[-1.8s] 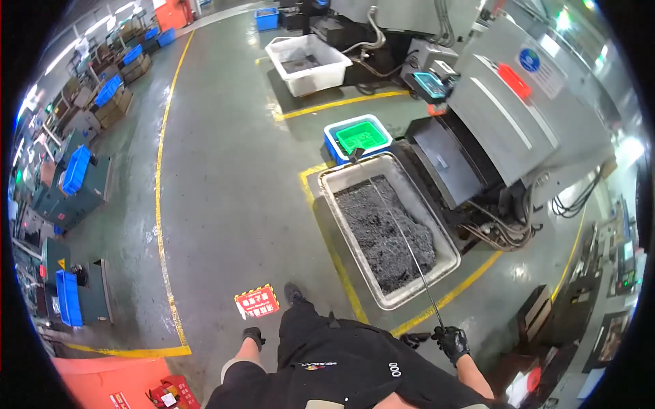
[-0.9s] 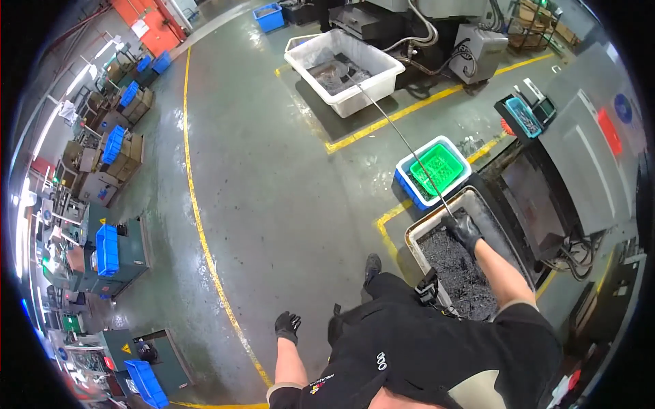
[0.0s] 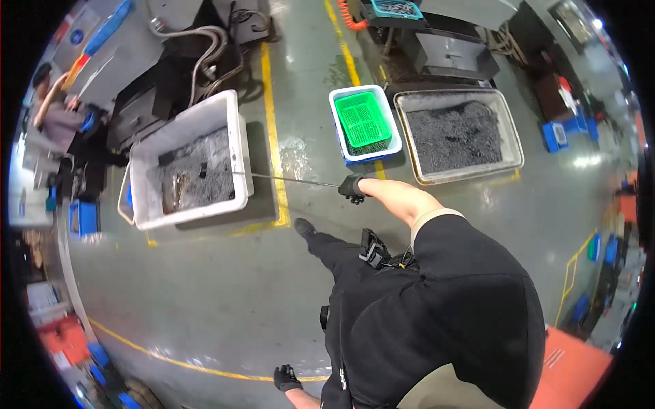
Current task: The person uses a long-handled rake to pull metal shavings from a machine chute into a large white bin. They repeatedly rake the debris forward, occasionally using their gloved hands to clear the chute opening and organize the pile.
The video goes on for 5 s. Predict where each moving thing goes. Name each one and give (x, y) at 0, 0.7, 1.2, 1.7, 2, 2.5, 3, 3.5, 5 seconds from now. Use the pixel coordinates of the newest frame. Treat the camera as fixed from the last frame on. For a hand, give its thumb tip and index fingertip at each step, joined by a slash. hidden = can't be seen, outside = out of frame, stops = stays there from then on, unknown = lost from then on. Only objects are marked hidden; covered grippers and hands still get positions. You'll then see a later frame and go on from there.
long-handled metal rake: (276, 178) (218, 177) (208, 198) (212, 210) (206, 219) (205, 225) (205, 222) (208, 225) (206, 242)
dark metal chute lid: (133, 115) (133, 115) (133, 115) (133, 115) (133, 115) (134, 122) (123, 93) (115, 96) (99, 112)
tangled clump of metal shavings: hidden hidden hidden hidden hidden hidden (117, 119) (117, 119) (148, 118)
left hand: (273, 370)/(277, 364) (186, 314)/(191, 311) (133, 232)/(136, 231) (132, 171)/(136, 170) (131, 136)/(136, 132) (127, 126)/(132, 124) (110, 93)/(114, 89) (123, 92)/(123, 81) (145, 119)/(145, 114)
right hand: (340, 192)/(348, 196) (265, 212)/(273, 220) (244, 254)/(251, 264) (221, 283)/(226, 293) (197, 297)/(200, 307) (186, 304)/(188, 312) (199, 302)/(201, 311) (201, 308)/(204, 313) (179, 320)/(176, 324)

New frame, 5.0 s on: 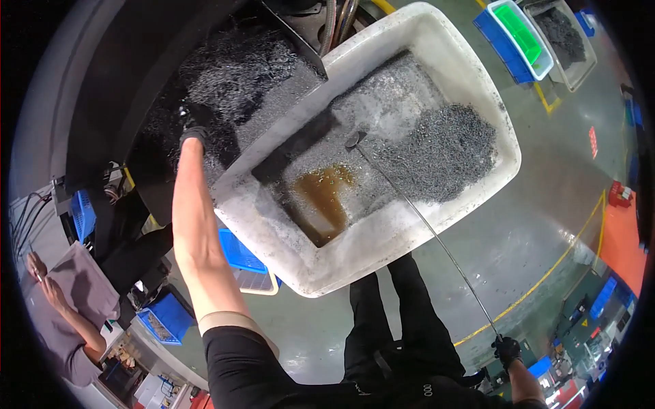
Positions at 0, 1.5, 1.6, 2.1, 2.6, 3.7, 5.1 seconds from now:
long-handled metal rake: (434, 233) (440, 225) (440, 223) (436, 230) (433, 231) (503, 212) (461, 216)
tangled clump of metal shavings: (225, 87) (222, 113) (221, 114) (217, 111) (220, 109) (301, 158) (414, 118)
left hand: (202, 103)/(192, 98) (228, 124)/(219, 122) (233, 123)/(222, 122) (215, 119)/(181, 106) (219, 114)/(194, 112) (306, 176)/(287, 167) (441, 139)/(438, 136)
right hand: (496, 340)/(494, 347) (511, 321)/(508, 330) (513, 321)/(510, 330) (504, 331)/(502, 341) (496, 330)/(495, 334) (517, 349)/(517, 349) (514, 354)/(510, 358)

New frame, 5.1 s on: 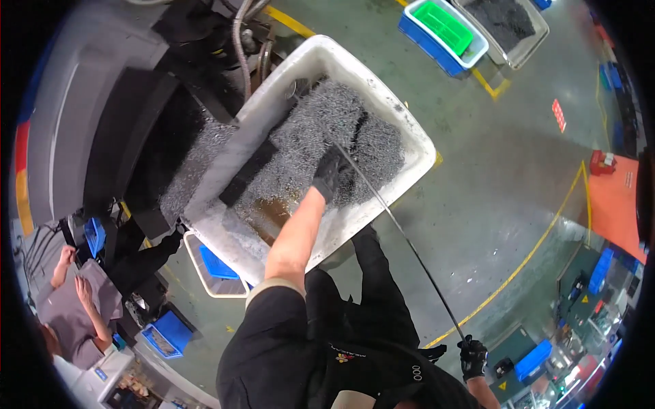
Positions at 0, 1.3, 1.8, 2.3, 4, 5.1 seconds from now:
long-handled metal rake: (389, 212) (267, 220) (252, 217) (309, 253) (224, 237) (287, 215)
left hand: (340, 150)/(344, 147) (247, 172)/(248, 177) (250, 189)/(253, 192) (308, 235)/(314, 233) (239, 212)/(236, 212) (266, 210)/(276, 207)
right hand: (465, 343)/(463, 348) (329, 301)/(332, 298) (299, 307)/(298, 308) (385, 358)/(384, 362) (274, 295)/(283, 297) (411, 302)/(404, 299)

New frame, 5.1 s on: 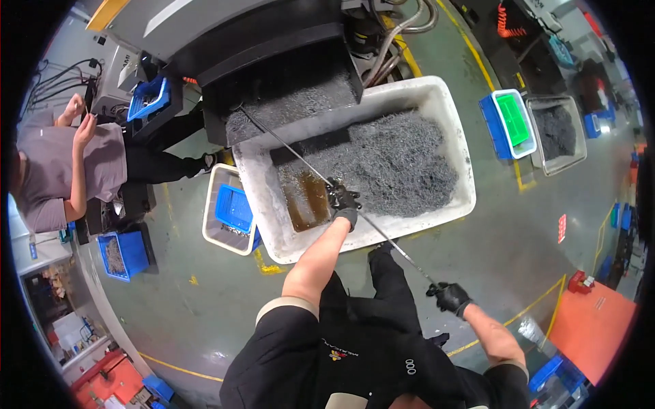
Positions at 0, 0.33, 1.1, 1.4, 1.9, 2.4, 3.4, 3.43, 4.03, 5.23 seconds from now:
long-handled metal rake: (340, 193) (335, 187) (344, 183) (342, 196) (392, 204) (355, 200) (323, 193) (316, 196) (289, 214) (255, 93)
left hand: (313, 184)/(320, 186) (322, 176)/(332, 179) (300, 175)/(298, 181) (324, 179)/(331, 183) (393, 191)/(395, 194) (357, 190)/(358, 197) (327, 181)/(331, 184) (319, 180)/(322, 184) (298, 209)/(304, 211) (258, 73)/(261, 75)
right hand: (428, 295)/(419, 293) (448, 250)/(445, 254) (413, 255)/(413, 260) (450, 270)/(447, 273) (477, 289)/(473, 287) (443, 292)/(440, 293) (392, 308)/(391, 307) (382, 307)/(382, 305) (344, 326)/(346, 325) (252, 105)/(252, 107)

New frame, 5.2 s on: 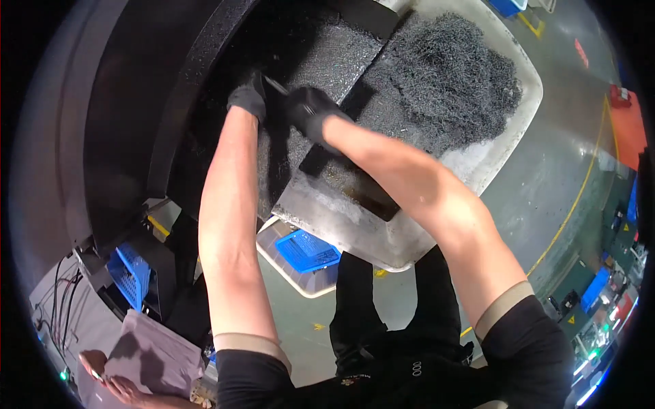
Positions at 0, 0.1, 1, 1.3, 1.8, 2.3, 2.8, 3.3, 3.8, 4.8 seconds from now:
long-handled metal rake: (274, 85) (295, 58) (364, 143) (385, 159) (384, 167) (253, 125) (246, 156) (252, 146) (253, 183) (286, 202)
left hand: (256, 59)/(261, 58) (287, 38)/(283, 36) (326, 87)/(317, 90) (327, 92)/(319, 98) (338, 99)/(340, 100) (239, 87)/(233, 89) (232, 119)/(219, 106) (237, 106)/(226, 98) (231, 135)/(216, 130) (257, 155)/(248, 147)
right hand: (288, 101)/(287, 105) (290, 64)/(292, 66) (440, 253)/(431, 249) (470, 287)/(464, 282) (466, 294)/(463, 284) (256, 152)/(260, 155) (247, 174)/(255, 181) (256, 166)/(258, 166) (289, 220)/(291, 221) (389, 284)/(387, 284)

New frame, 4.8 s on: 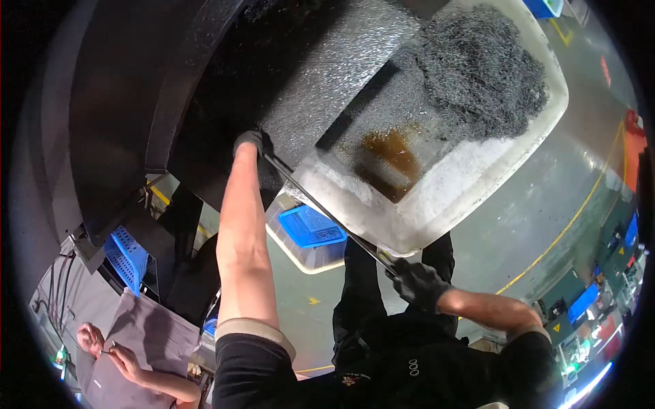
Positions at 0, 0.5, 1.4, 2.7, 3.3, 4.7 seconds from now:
long-handled metal rake: (292, 181) (343, 216) (258, 108) (395, 205) (389, 218) (402, 196)
left hand: (261, 127)/(251, 119) (259, 142)/(250, 140) (252, 53)/(244, 34) (355, 149)/(350, 141) (323, 156)/(319, 151) (377, 158)/(381, 160)
right hand: (395, 276)/(392, 275) (461, 309)/(462, 301) (281, 126)/(279, 132) (480, 296)/(479, 283) (480, 297)/(475, 286) (489, 309)/(483, 305)

